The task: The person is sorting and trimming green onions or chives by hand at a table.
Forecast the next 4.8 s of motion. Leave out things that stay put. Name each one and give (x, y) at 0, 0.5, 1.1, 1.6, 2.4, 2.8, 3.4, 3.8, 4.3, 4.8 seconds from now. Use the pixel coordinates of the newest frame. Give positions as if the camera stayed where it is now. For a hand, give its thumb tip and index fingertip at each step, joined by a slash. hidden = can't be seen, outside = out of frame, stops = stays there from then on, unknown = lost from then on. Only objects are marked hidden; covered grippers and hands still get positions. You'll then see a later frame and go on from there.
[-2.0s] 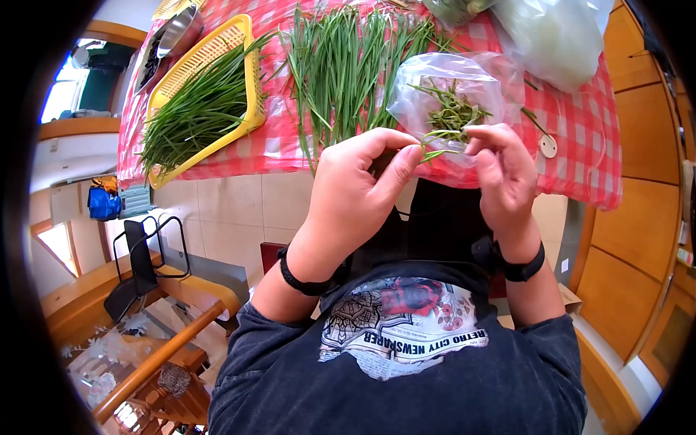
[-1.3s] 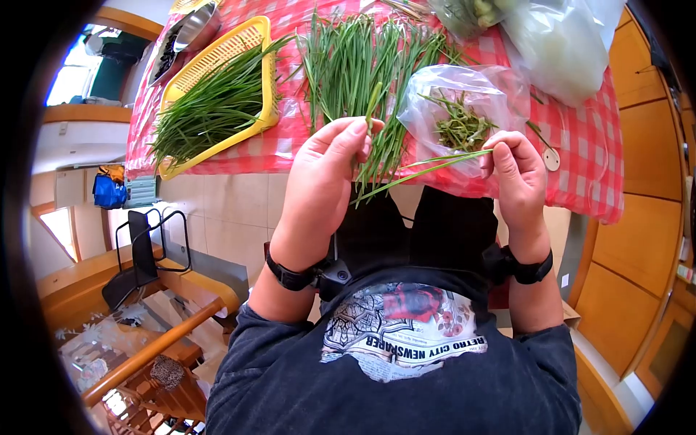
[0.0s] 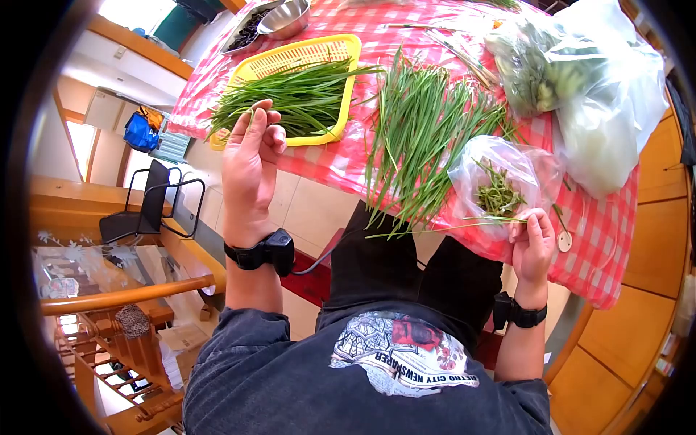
green chive stalk: (451, 227) (447, 233) (453, 230) (465, 238) (506, 223) (499, 213) (485, 204) (493, 211) (477, 208) (472, 212)
left hand: (254, 110)/(268, 98) (244, 92)/(254, 90) (386, 174)/(375, 178) (473, 324)/(494, 294) (501, 228)/(506, 213) (494, 211)/(493, 205) (481, 203)/(483, 196) (485, 209)/(491, 202) (473, 212)/(475, 203) (464, 212)/(465, 206)
right hand: (533, 214)/(523, 219) (531, 217)/(523, 221) (527, 216)/(520, 216) (533, 217)/(527, 212) (517, 225)/(514, 214) (520, 222)/(515, 218) (552, 243)/(557, 234) (509, 219)/(514, 213) (493, 216)/(495, 209) (485, 223)/(488, 214)

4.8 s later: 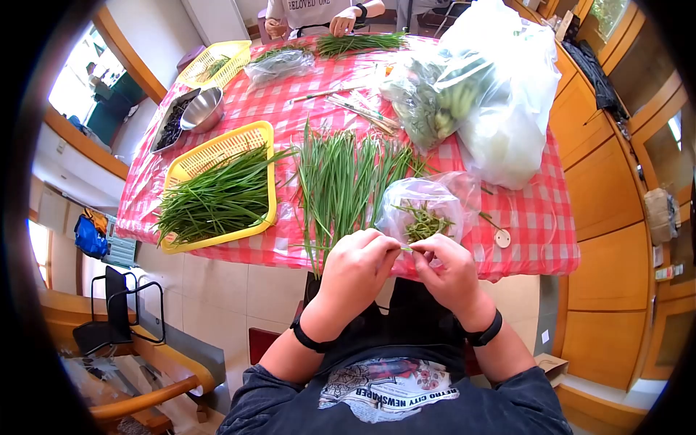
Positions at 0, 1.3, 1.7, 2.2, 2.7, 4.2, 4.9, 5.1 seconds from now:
green chive stalk: (402, 248) (418, 252) (419, 260) (342, 240) (416, 249) stops
left hand: (395, 250)/(394, 246) (406, 256)/(413, 251) (410, 258)/(414, 254) (411, 248)/(411, 243) (420, 252)/(418, 244) (411, 248)/(407, 242) (411, 252)/(406, 249) (408, 250)/(403, 247)
right hand: (417, 252)/(416, 245) (422, 255)/(421, 249) (427, 259)/(426, 255) (440, 237)/(438, 229) (431, 251)/(431, 246) (434, 248)/(433, 243) (430, 252)/(432, 248) (439, 244)/(440, 245)

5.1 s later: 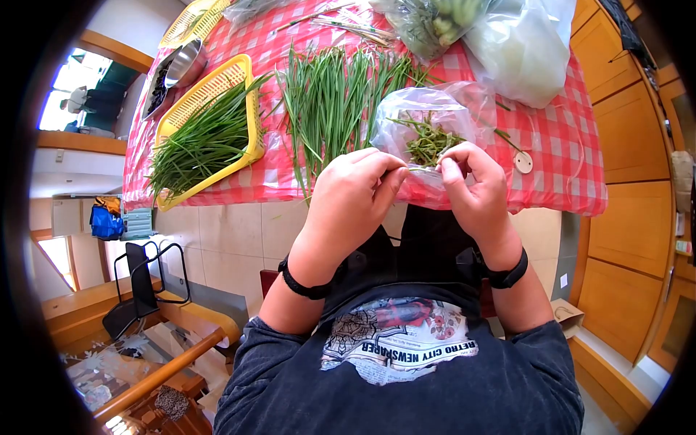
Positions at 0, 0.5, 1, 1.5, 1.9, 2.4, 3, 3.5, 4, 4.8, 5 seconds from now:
green chive stalk: (412, 169) (413, 168) (410, 172) (410, 175) (407, 185) (412, 182) (396, 178) (378, 164) (380, 129) (365, 154) (361, 145)
left hand: (403, 168)/(397, 165) (403, 168)/(399, 164) (402, 173)/(398, 168) (404, 178)/(401, 171) (402, 186)/(398, 181) (406, 181)/(400, 177) (368, 184)/(364, 179) (301, 169)/(297, 166) (326, 170)/(322, 166) (399, 181)/(394, 171) (411, 185)/(406, 174)
right hand: (443, 162)/(444, 163) (425, 169)/(428, 156) (430, 170)/(429, 165) (425, 170)/(433, 160) (419, 186)/(421, 178) (425, 180)/(427, 173) (447, 176)/(447, 171) (461, 164)/(458, 166) (464, 159)/(458, 160) (438, 177)/(434, 177) (432, 181)/(428, 180)

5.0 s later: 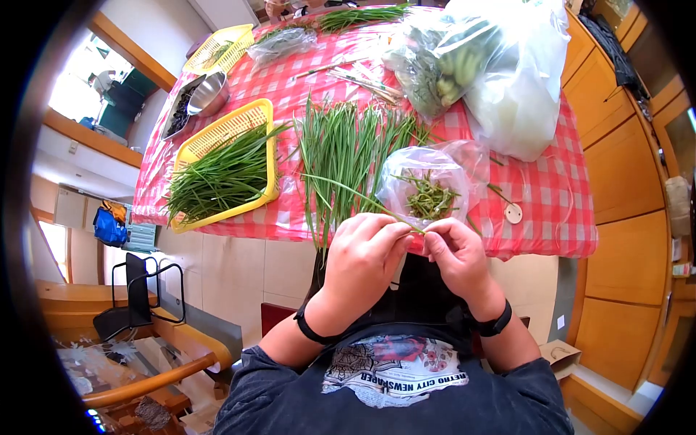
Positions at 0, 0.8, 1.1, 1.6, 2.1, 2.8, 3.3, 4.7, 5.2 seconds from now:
green chive stalk: (368, 199) (385, 202) (386, 191) (410, 236) (397, 230) (402, 245) (405, 240) (407, 244) (404, 246)
left hand: (409, 236)/(405, 227) (358, 230)/(356, 228) (390, 242)/(377, 236) (401, 242)/(400, 233) (393, 234)/(390, 227) (403, 248)/(404, 238) (403, 245)/(402, 240) (401, 250)/(399, 245) (401, 251)/(400, 244)
right hand: (427, 233)/(424, 232) (453, 224)/(450, 226) (449, 218)/(443, 220) (426, 235)/(422, 234) (438, 231)/(433, 233) (416, 240)/(412, 231) (414, 237)/(409, 234) (416, 239)/(413, 233) (409, 243)/(408, 237)

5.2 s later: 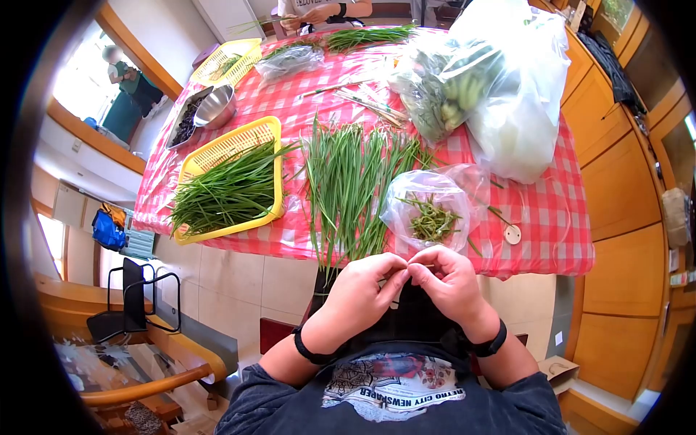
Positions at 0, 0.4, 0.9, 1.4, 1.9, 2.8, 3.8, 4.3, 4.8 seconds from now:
green chive stalk: (408, 266) (403, 267) (386, 271) (207, 216) hidden hidden hidden hidden hidden
green chive stalk: hidden hidden hidden hidden hidden hidden (339, 134) (325, 81) (407, 182)
left hand: (406, 271)/(405, 265) (400, 268)/(397, 259) (390, 272)/(388, 266) (156, 201)/(167, 201) (194, 197)/(192, 191) (341, 139)/(339, 129) (340, 129)/(331, 129) (318, 58)/(315, 60) (400, 178)/(399, 172)
right hand: (413, 264)/(412, 258) (412, 265)/(411, 262) (441, 251)/(440, 256) (474, 226)/(467, 224) (474, 225)/(467, 234) (477, 242)/(469, 244) (474, 237)/(464, 235) (475, 237)/(463, 235) (472, 234)/(472, 221)

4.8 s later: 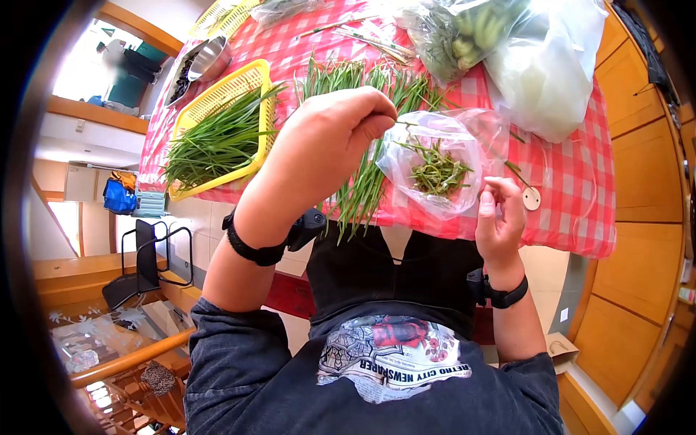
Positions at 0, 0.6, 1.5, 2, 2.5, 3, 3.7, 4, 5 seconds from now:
green chive stalk: (396, 122) (410, 167) (396, 170) (396, 168) (398, 181) (391, 184) (384, 209) (382, 202) (398, 196)
left hand: (387, 116)/(386, 109) (407, 170)/(407, 158) (389, 172)/(386, 164) (389, 171)/(386, 160) (390, 183)/(390, 174) (385, 187)/(384, 181) (395, 195)/(393, 194) (392, 191)/(390, 190) (404, 193)/(401, 191)
right hand: (482, 193)/(484, 177) (418, 175)/(422, 164) (435, 164)/(443, 156) (428, 176)/(431, 149) (405, 180)/(407, 177) (397, 180)/(399, 179) (416, 168)/(413, 167) (452, 149)/(444, 174) (412, 180)/(410, 179)

